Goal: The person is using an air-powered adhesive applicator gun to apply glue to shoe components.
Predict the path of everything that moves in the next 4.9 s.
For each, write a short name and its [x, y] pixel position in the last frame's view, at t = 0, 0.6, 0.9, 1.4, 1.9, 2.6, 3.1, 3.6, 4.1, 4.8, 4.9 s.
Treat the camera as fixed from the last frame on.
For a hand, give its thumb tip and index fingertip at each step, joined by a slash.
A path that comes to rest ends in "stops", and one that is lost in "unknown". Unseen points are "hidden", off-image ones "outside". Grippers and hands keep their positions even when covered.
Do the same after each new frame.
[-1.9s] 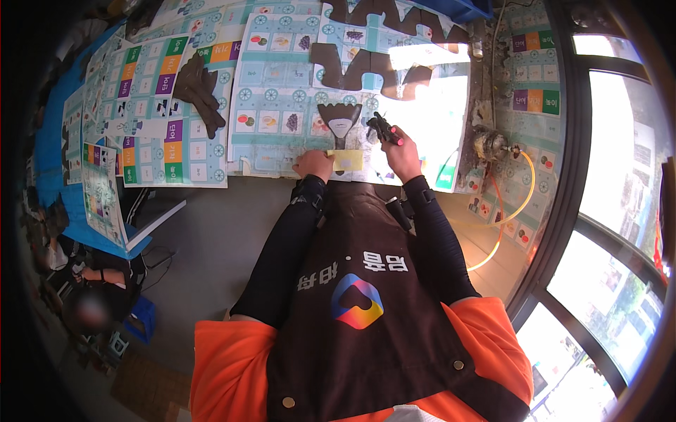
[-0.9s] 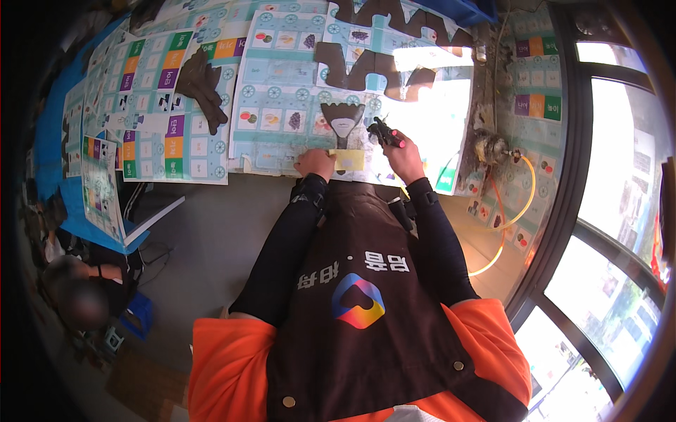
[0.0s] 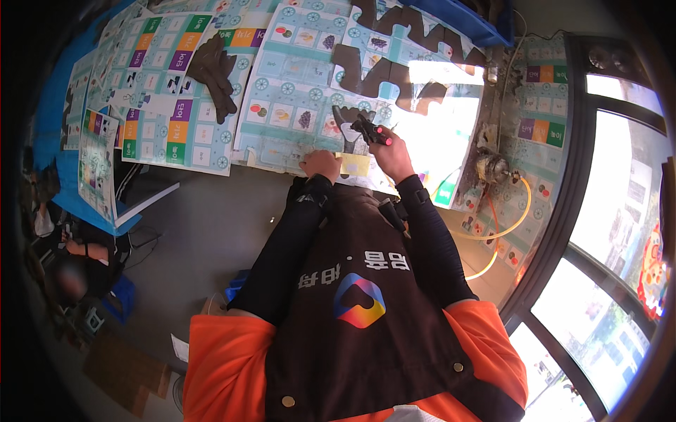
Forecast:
black air-powered glue gun: [371, 132] [369, 134] [366, 129] [369, 133] [373, 142] [372, 140] [382, 145] [383, 148] [383, 148] [442, 175] [444, 177]
small yellow card: [354, 165] [354, 165] [354, 165] [354, 165] [354, 165] [353, 165] [353, 165] [352, 163] [347, 163] [256, 120] [256, 120]
right hand: [375, 143]/[375, 131] [374, 145]/[374, 133] [373, 142]/[373, 130] [374, 145]/[374, 134] [377, 151]/[377, 143] [378, 151]/[375, 142] [387, 154]/[385, 144] [388, 159]/[389, 152] [380, 165]/[382, 152] [439, 185]/[444, 178] [438, 188]/[448, 180]

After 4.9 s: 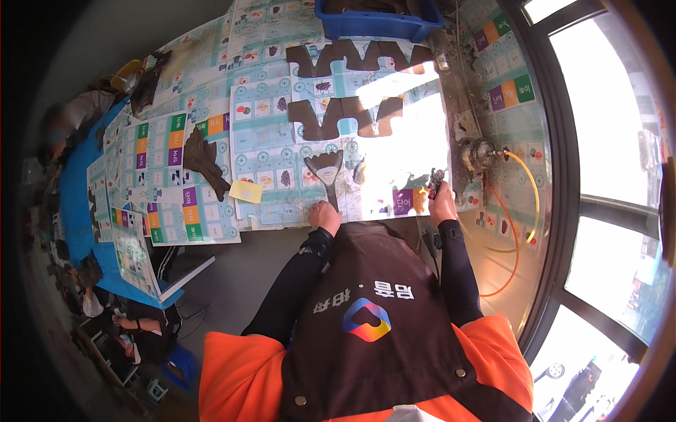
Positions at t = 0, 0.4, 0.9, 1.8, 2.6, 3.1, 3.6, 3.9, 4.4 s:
black air-powered glue gun: [435, 183] [428, 175] [426, 184] [427, 192] [426, 192] [424, 184] [440, 180] [444, 183] [452, 202]
brown fan-shaped shoe piece: [326, 170] [325, 173] [362, 116] [343, 75] [340, 84] [343, 75] stops
left hand: [342, 213]/[326, 210] [325, 211]/[317, 209] [325, 85]/[335, 86] [336, 49]/[339, 52] [329, 48]/[338, 47] [281, 143]/[281, 134] [247, 227]/[241, 230] [216, 178]/[212, 188] [217, 162]/[210, 166]
right hand: [433, 196]/[440, 184] [425, 188]/[434, 175] [420, 199]/[434, 182] [423, 204]/[435, 192] [419, 204]/[434, 191] [416, 196]/[431, 185] [438, 192]/[437, 183] [442, 199]/[442, 187] [449, 219]/[449, 202]

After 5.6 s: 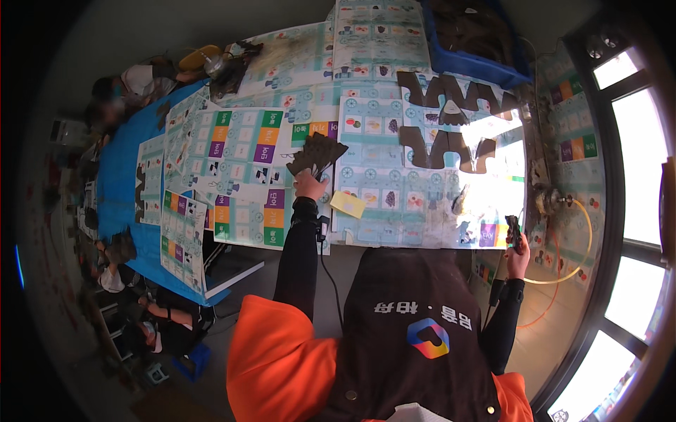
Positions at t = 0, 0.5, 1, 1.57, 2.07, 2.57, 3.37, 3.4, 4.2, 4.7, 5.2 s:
black air-powered glue gun: [513, 232] [514, 226] [516, 216] [519, 214] [512, 216] [503, 214] [472, 215] [471, 215] [453, 218] stops
small yellow card: [348, 204] [348, 204] [348, 204] [348, 204] [348, 204] [345, 205] [420, 230] [421, 230] [420, 223] stops
brown fan-shaped shoe piece: hidden [310, 173] [372, 175] [419, 197] [424, 191] stops
left hand: [324, 181]/[303, 171] [300, 184]/[291, 195] [352, 177]/[361, 184] [417, 217]/[421, 220] [416, 210]/[419, 212] [331, 199]/[315, 199] [406, 221]/[403, 223] [409, 222]/[405, 224] [407, 219]/[398, 223] stops
right hand: [509, 248]/[514, 230] [511, 241]/[515, 226] [513, 233]/[514, 217] [517, 231]/[518, 217] [512, 232]/[512, 217] [502, 229]/[499, 215] [476, 229]/[473, 216] [475, 228]/[472, 215] [460, 224]/[455, 217] stops

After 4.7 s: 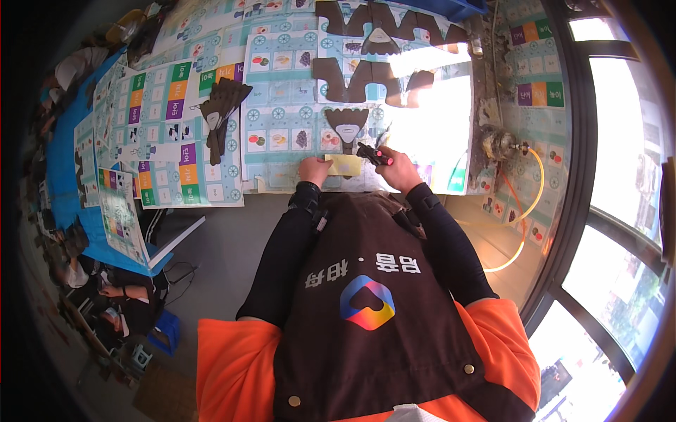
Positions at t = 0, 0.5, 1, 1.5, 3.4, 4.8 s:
black air-powered glue gun: [374, 156] [376, 159] [375, 161] [376, 155] [382, 144] [379, 146]
right hand: [383, 164]/[378, 154] [386, 167]/[381, 157] [386, 168]/[381, 158] [386, 163]/[381, 155] [390, 155]/[389, 144] [386, 158]/[388, 141]

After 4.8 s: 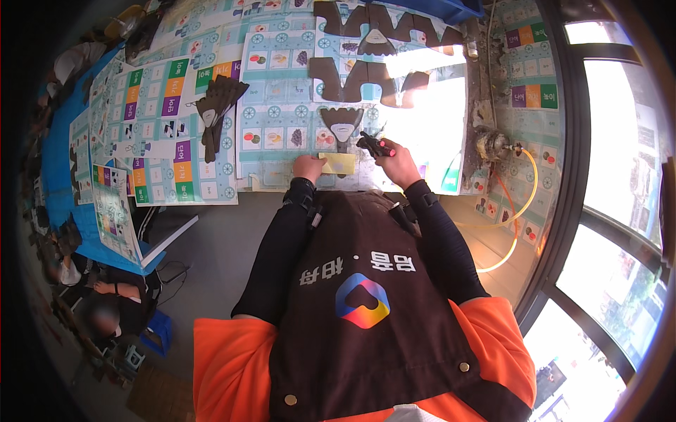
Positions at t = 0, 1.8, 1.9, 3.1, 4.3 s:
black air-powered glue gun: [374, 146] [358, 131] [358, 131] [363, 138] [363, 141]
right hand: [380, 158]/[382, 141] [367, 142]/[365, 129] [367, 141]/[364, 128] [371, 146]/[369, 139] [371, 145]/[369, 142]

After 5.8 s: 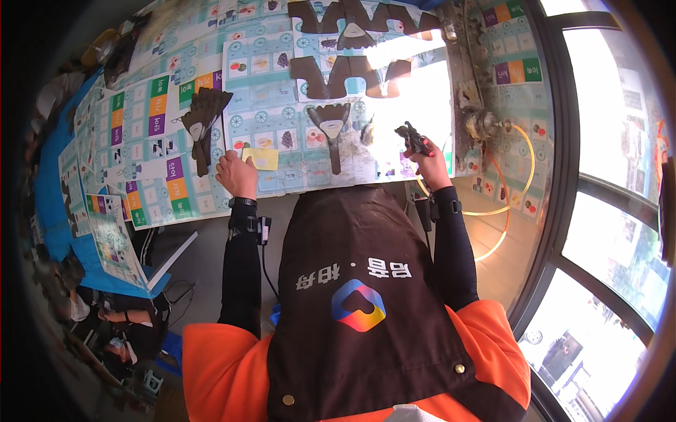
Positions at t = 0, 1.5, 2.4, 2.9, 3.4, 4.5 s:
black air-powered glue gun: [413, 139] [437, 160] [431, 156] [437, 145] [437, 139] [456, 144]
brown fan-shaped shoe piece: [331, 124] [441, 36] [380, 48] [400, 42] stops
left hand: [256, 155]/[245, 159] [427, 29]/[426, 28] [377, 11]/[376, 5] [275, 73]/[270, 67] [237, 216]/[234, 215] [213, 149]/[203, 150]
right hand: [412, 155]/[410, 145] [438, 168]/[438, 159] [431, 166]/[434, 157] [437, 156]/[438, 147] [437, 149]/[439, 140] [448, 157]/[455, 140]

